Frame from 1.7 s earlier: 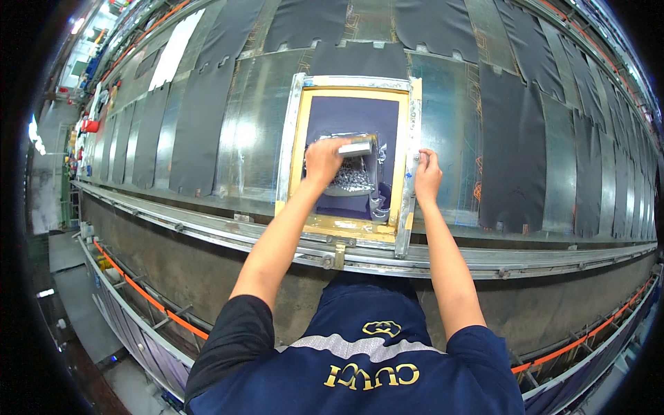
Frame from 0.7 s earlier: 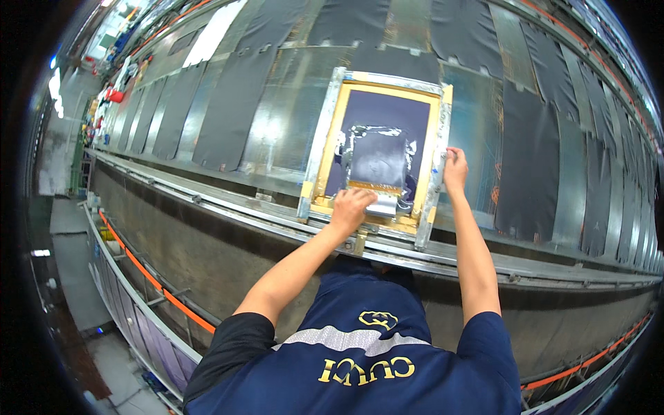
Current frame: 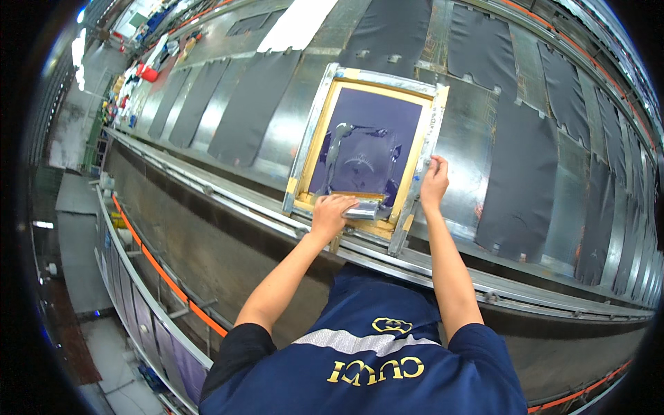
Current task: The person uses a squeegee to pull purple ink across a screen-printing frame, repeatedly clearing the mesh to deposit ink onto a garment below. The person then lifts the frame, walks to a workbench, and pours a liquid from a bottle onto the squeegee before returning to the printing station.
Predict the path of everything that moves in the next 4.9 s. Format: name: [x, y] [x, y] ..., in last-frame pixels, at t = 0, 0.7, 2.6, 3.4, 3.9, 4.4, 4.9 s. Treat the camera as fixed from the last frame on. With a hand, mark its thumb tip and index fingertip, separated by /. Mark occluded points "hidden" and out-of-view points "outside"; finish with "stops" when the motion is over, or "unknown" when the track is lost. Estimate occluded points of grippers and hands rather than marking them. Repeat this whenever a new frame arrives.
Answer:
metal-handled squeegee: [357, 207] [340, 144] [288, 180] [241, 134] [237, 147] [236, 158] [241, 151]
screen-printing frame with purple mesh: [366, 154] [342, 154] [305, 136] [257, 133] stops
left hand: [346, 212]/[357, 200] [327, 147]/[337, 140] [280, 186]/[287, 176] [230, 138]/[238, 134] [230, 146]/[235, 144] [231, 156]/[237, 154] [236, 150]/[242, 148]
right hand: [435, 160]/[434, 157] [408, 158]/[408, 157] [361, 127]/[363, 125] [285, 126]/[288, 125] [287, 126]/[290, 125] [287, 126]/[290, 125] [293, 129]/[296, 128]

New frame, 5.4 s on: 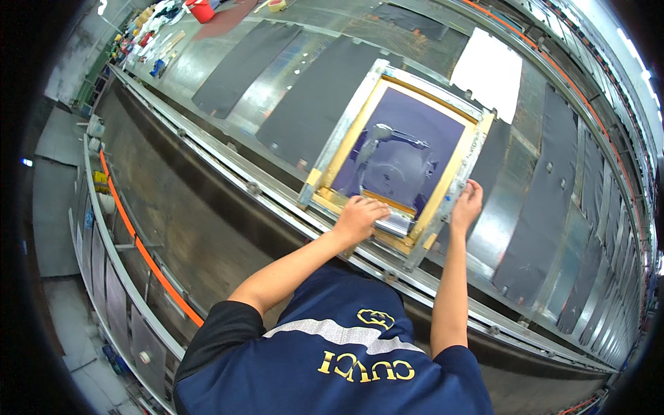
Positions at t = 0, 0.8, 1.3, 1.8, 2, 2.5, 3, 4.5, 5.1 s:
metal-handled squeegee: [387, 216] [295, 148] [296, 151] [308, 142] [303, 143] [296, 157] [235, 122] [230, 78] [232, 67]
screen-printing frame with purple mesh: [398, 161] [314, 121] [314, 121] [314, 121] [314, 121] [309, 122] [248, 84] [228, 81] [228, 81]
left hand: [373, 221]/[388, 214] [284, 151]/[296, 147] [290, 145]/[299, 146] [297, 138]/[307, 139] [296, 135]/[305, 136] [287, 155]/[297, 154] [226, 130]/[234, 119] [221, 79]/[227, 77] [224, 68]/[231, 63]
right hand: [469, 185]/[468, 183] [379, 143]/[381, 143] [380, 142]/[381, 142] [379, 144]/[381, 144] [378, 142]/[380, 141] [380, 141]/[381, 141] [300, 92]/[304, 92] [263, 85]/[266, 86] [259, 82]/[263, 82]

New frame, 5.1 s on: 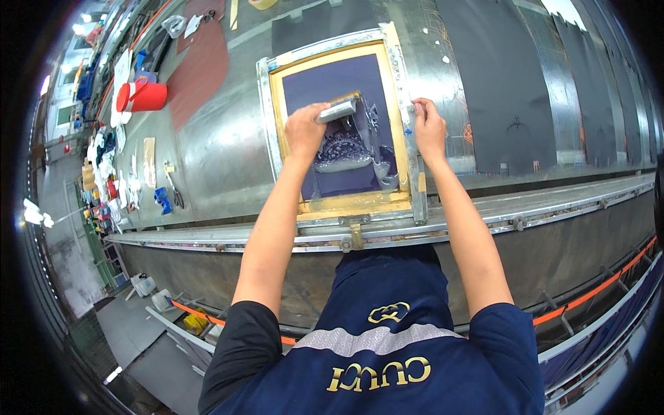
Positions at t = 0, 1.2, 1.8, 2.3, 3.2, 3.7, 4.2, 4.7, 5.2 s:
metal-handled squeegee: [337, 109] [322, 203] [307, 138] [318, 193] [339, 179] [325, 118] [345, 208] [285, 196] [193, 247]
screen-printing frame with purple mesh: [340, 130] [333, 126] [334, 120] [334, 124] [336, 128] [336, 128] [337, 128] [332, 128] [182, 255]
left hand: [322, 117]/[328, 104] [304, 217]/[318, 203] [280, 147]/[291, 136] [308, 211]/[309, 195] [322, 187]/[321, 178] [307, 134]/[310, 125] [332, 223]/[347, 205] [283, 209]/[277, 198] [175, 253]/[199, 237]
right hand: [419, 104]/[417, 102] [419, 94]/[417, 91] [422, 96]/[418, 93] [421, 94]/[417, 91] [420, 96]/[417, 93] [419, 98]/[417, 94] [420, 95]/[418, 92] [427, 92]/[423, 88] [403, 164]/[409, 99]

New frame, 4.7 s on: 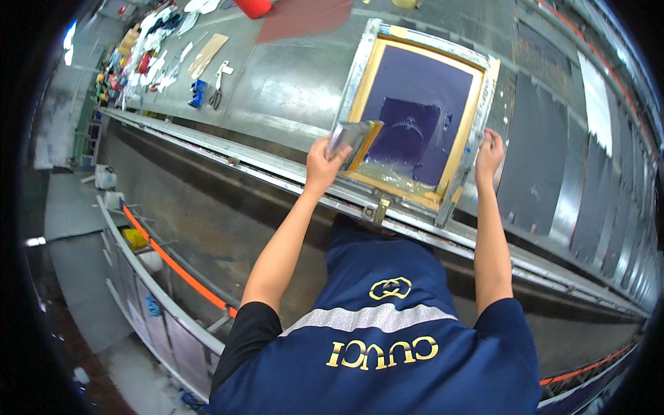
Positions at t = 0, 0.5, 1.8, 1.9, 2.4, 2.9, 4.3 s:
metal-handled squeegee: [354, 143] [265, 126] [148, 245] [141, 244] [122, 217] [115, 200] [99, 177]
screen-printing frame with purple mesh: [413, 119] [341, 99] [127, 213] [122, 212] [114, 189] [106, 176] [93, 162]
left hand: [347, 151]/[344, 142] [241, 121]/[268, 126] [141, 248]/[151, 251] [135, 246]/[144, 249] [117, 217]/[123, 220] [111, 201]/[117, 203] [95, 178]/[100, 180]
right hand: [489, 134]/[486, 131] [524, 133]/[527, 116] [121, 182]/[127, 185] [116, 184]/[121, 186] [114, 166]/[117, 168] [104, 157]/[106, 158] [91, 149]/[93, 150]

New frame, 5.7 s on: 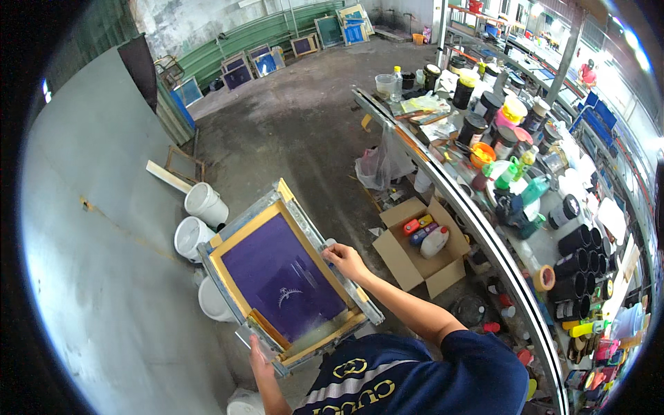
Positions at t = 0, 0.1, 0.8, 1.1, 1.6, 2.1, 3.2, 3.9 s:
metal-handled squeegee: [261, 335] [244, 299] [235, 174] [246, 145] [271, 92] [327, 68] [387, 74] [392, 81]
screen-printing frame with purple mesh: [282, 278] [264, 239] [267, 129] [277, 103] [300, 69] [351, 63] [393, 82] [397, 96]
clear plastic bottle with yellow cap: [396, 85] [396, 85] [396, 85] [396, 85] [396, 85] [396, 85] [396, 85] [397, 112]
left hand: [249, 337]/[257, 333] [232, 301]/[240, 299] [228, 169]/[234, 175] [240, 142]/[243, 147] [268, 86]/[272, 93] [326, 62]/[325, 69] [389, 70]/[388, 77] [394, 77]/[393, 83]
right hand: [324, 253]/[325, 254] [304, 220]/[306, 222] [294, 120]/[296, 124] [297, 95]/[297, 98] [320, 67]/[321, 70] [367, 67]/[367, 70] [390, 90]/[391, 93] [402, 112]/[401, 126]

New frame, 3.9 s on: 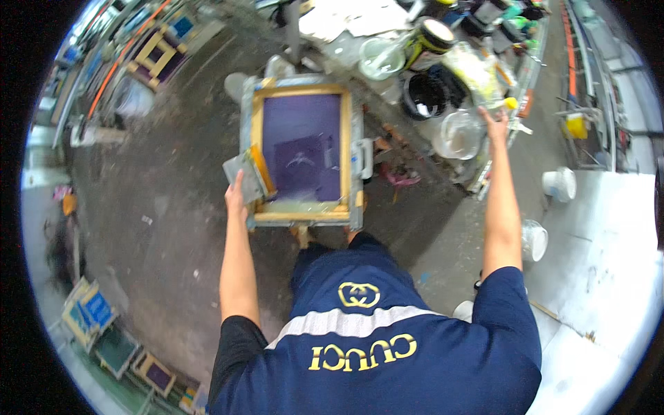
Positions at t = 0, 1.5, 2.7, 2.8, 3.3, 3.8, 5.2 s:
metal-handled squeegee: [249, 175] [256, 186] [291, 186] [267, 186] [325, 176] [262, 189] [264, 185]
clear plastic bottle with yellow cap: [496, 114] [353, 198] [359, 201] [359, 201] [371, 198] [363, 201] [377, 204]
left hand: [243, 173]/[246, 174] [253, 192]/[254, 191] [291, 196]/[288, 200] [270, 195]/[267, 199] [325, 186]/[323, 188] [265, 196]/[264, 199] [270, 193]/[265, 199]
right hand: [479, 107]/[504, 110] [350, 197]/[347, 192] [364, 211]/[366, 188] [365, 211]/[367, 189] [376, 208]/[377, 185] [364, 205]/[361, 192] [373, 211]/[386, 192]

